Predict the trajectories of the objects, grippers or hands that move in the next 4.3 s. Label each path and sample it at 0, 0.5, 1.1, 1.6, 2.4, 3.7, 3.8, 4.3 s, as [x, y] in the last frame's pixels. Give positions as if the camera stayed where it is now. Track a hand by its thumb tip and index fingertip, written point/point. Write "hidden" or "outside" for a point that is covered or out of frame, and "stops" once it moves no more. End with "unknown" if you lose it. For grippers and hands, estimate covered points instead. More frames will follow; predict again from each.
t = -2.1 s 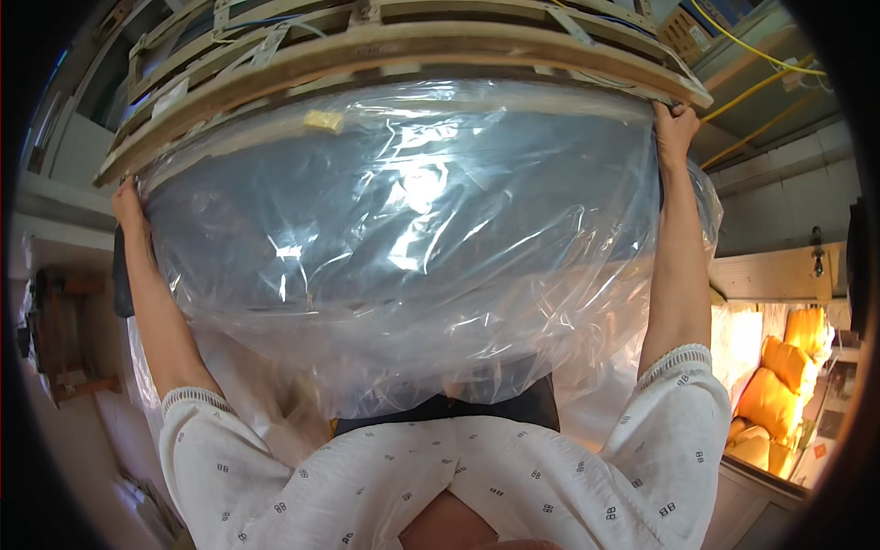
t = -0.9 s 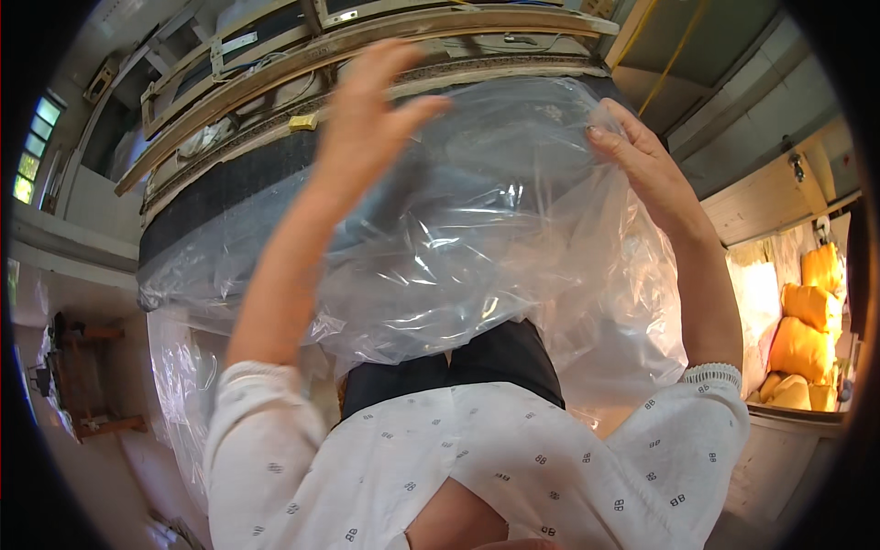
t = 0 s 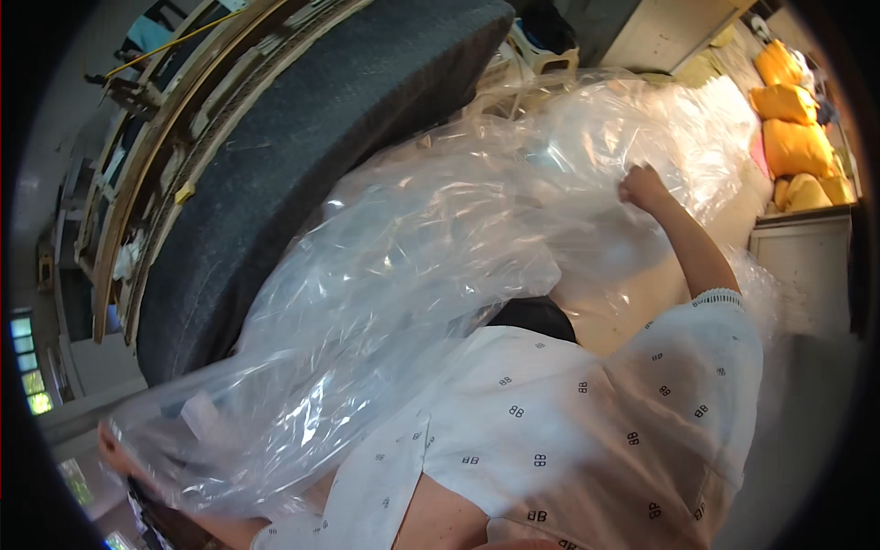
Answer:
large clear plastic sheet: [385, 289] [409, 204] [342, 236] [314, 297] [353, 257] [349, 225] [355, 214] [354, 184]
left hand: [106, 429]/[102, 426] [140, 342]/[137, 346] [155, 361]/[162, 365] [146, 331]/[151, 333] [148, 316]/[148, 319] [149, 354]/[150, 362] stops

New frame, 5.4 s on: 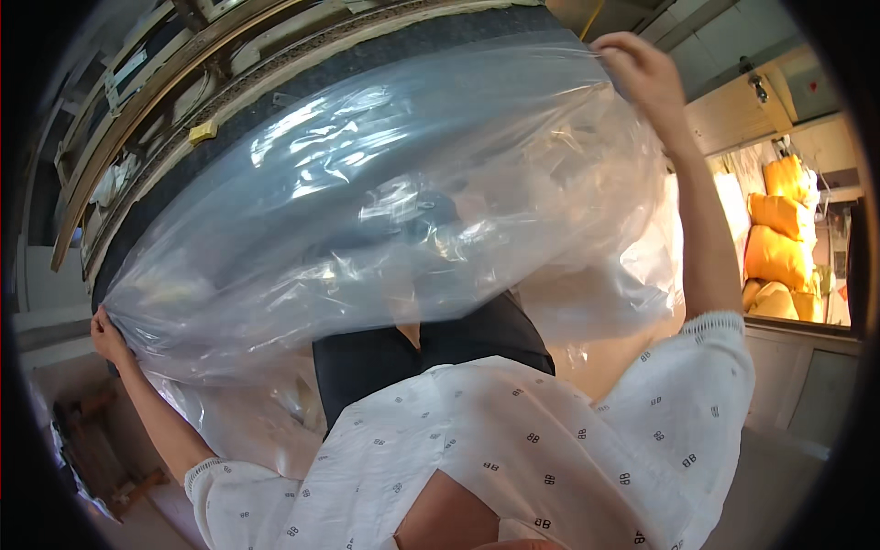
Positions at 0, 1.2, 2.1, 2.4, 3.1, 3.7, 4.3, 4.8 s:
large clear plastic sheet: [392, 213] [359, 253] [322, 199] [327, 195] [322, 195] [321, 233] [366, 338] [401, 359]
long wooden heat-sealer press bar: [179, 71] [179, 71] [179, 71] [205, 52] [216, 50] [185, 70] stops
left hand: [100, 309]/[101, 313] [122, 428]/[119, 419] [89, 259]/[91, 256] [92, 258]/[91, 264] [88, 288]/[93, 288] [96, 249]/[85, 231] unknown
right hand: [610, 53]/[603, 49] [485, 46]/[487, 40] outside outside outside [498, 58]/[506, 69] [477, 173]/[474, 170] [663, 304]/[669, 292]

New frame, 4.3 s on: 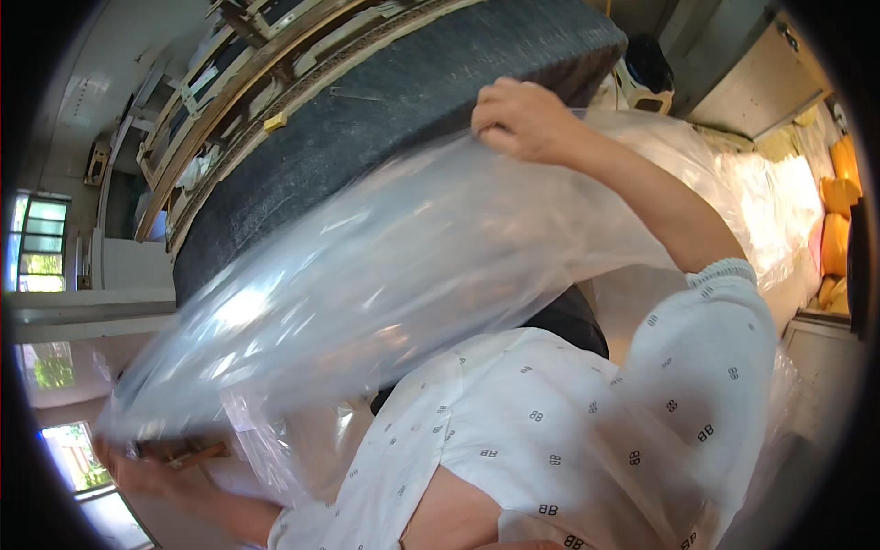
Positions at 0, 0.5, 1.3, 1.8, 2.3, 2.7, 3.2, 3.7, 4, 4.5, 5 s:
large clear plastic sheet: [399, 268] [447, 312] [446, 196] [376, 258] [369, 252] [395, 231] [410, 193] [411, 158] [408, 162] [415, 168] [414, 184]
left hand: [108, 429]/[101, 417] [180, 236]/[179, 228] [195, 297]/[201, 303] [197, 221]/[201, 227] [195, 227]/[194, 232] [184, 230]/[186, 234] [193, 240]/[193, 246] [184, 291]/[184, 294] [182, 292]/[181, 292] [181, 288]/[180, 288] [159, 363]/[159, 357]
right hand: [503, 130]/[502, 129] [731, 286]/[738, 273] [560, 22]/[552, 3] [418, 15]/outside [717, 194]/[712, 172] [554, 267]/[557, 236] [749, 107]/[748, 100] [558, 6]/outside [569, 12]/[574, 4] [565, 29]/[563, 18] [536, 21]/[536, 15]

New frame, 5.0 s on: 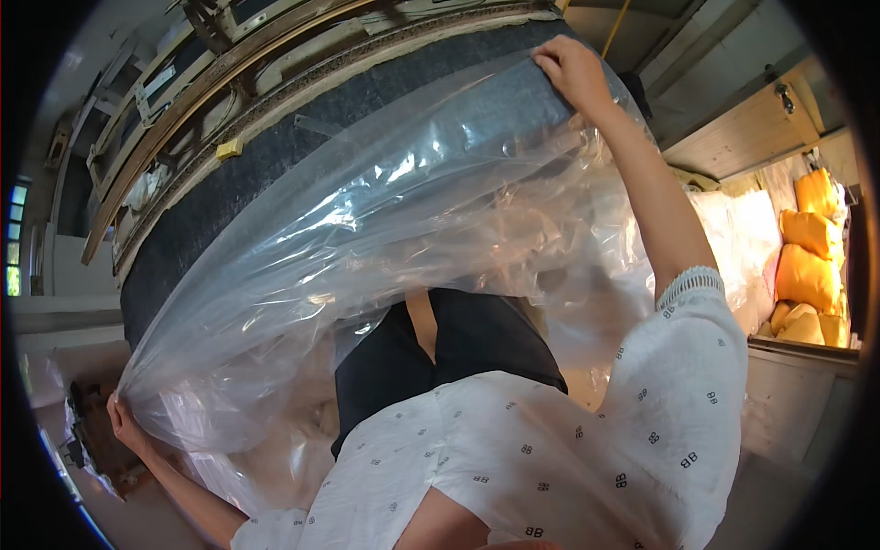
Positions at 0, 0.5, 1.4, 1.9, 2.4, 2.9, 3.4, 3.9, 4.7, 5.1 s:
large clear plastic sheet: [385, 241] [344, 239] [328, 224] [325, 214] [303, 229] [344, 307] [396, 282] [423, 252] [412, 234] [353, 277]
long wooden heat-sealer press bar: [227, 71] [227, 71] [227, 71] [238, 103] [209, 92] stops
left hand: [117, 402]/[115, 394] [101, 395]/[101, 387] [120, 261]/[121, 265] [111, 276]/[115, 272] [72, 338]/[72, 331] [137, 487]/[137, 486] [312, 190]/[308, 163] [414, 133]/[421, 118] [330, 118]/[337, 109] [87, 290]/[80, 281]
right hand: [539, 60]/[539, 53] outside [530, 2]/[545, 1] outside [528, 14]/[524, 22] [410, 135]/[407, 125] [432, 174]/[421, 135] [469, 207]/[434, 146] [462, 114]/[476, 103] [591, 227]/[594, 225]

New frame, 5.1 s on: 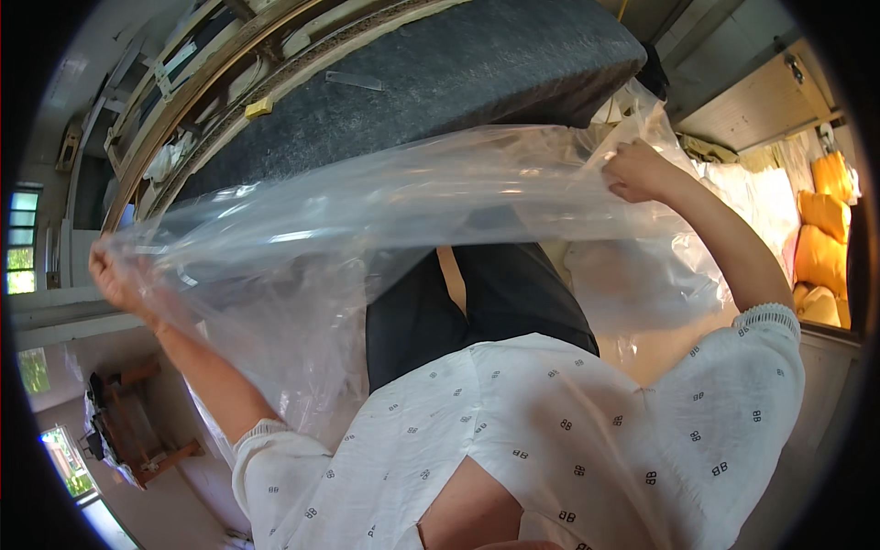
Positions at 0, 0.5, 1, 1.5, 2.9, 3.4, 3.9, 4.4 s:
large clear plastic sheet: [392, 213] [470, 178] [466, 177] [334, 246] [332, 276] [447, 206] [421, 208] [437, 230]
left hand: [109, 245]/[103, 238] [144, 255]/[142, 259] [142, 316]/[143, 321] [141, 279]/[144, 276] [149, 241]/[150, 242] [146, 253]/[143, 254] [118, 331]/[118, 335] [128, 314]/[130, 316]
right hand: [619, 184]/[622, 182] [755, 47]/[758, 46] [594, 28]/[601, 14] outside [791, 122]/[768, 96] unknown

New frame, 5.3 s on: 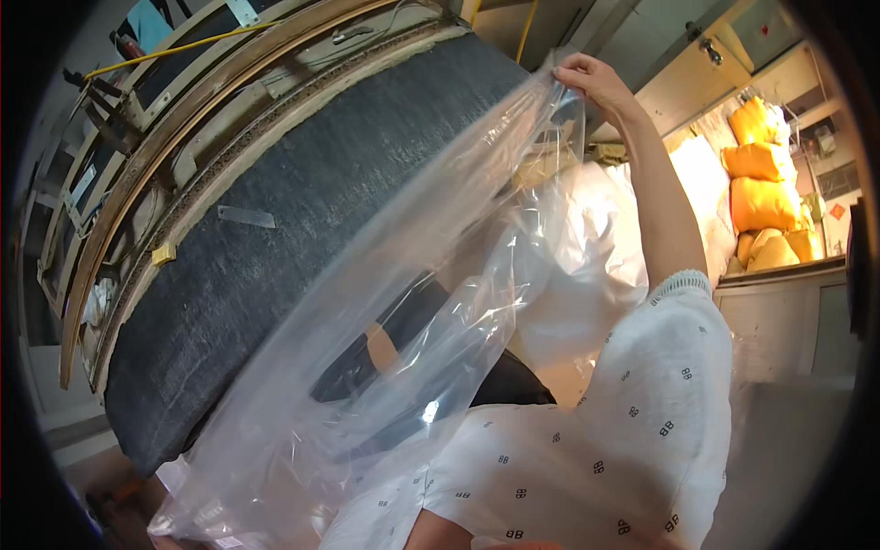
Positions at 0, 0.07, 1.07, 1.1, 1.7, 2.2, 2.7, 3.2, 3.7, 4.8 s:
large clear plastic sheet: [385, 330] [374, 322] [324, 381] [324, 383] [272, 355] [265, 335] [261, 337] [247, 347] [252, 366] [244, 412]
long wooden heat-sealer press bar: [151, 158] [151, 158] [151, 158] [151, 158] [151, 158] [151, 158] [147, 202] [132, 246] [99, 279] [99, 279]
left hand: [119, 449]/[122, 442] [121, 455]/[123, 448] outside outside [92, 394]/[93, 392] [93, 367]/[94, 368] [91, 375]/[91, 377] [94, 409]/[96, 407] [99, 432]/[105, 424] [125, 461]/[124, 451]
right hand: [558, 73]/[561, 75] [539, 63]/[543, 64] [392, 150]/[384, 133] [389, 141]/[384, 126] [495, 4]/outside [464, 10]/[471, 9] [470, 6]/[488, 1] outside [513, 38]/[525, 28] [509, 82]/[526, 92]

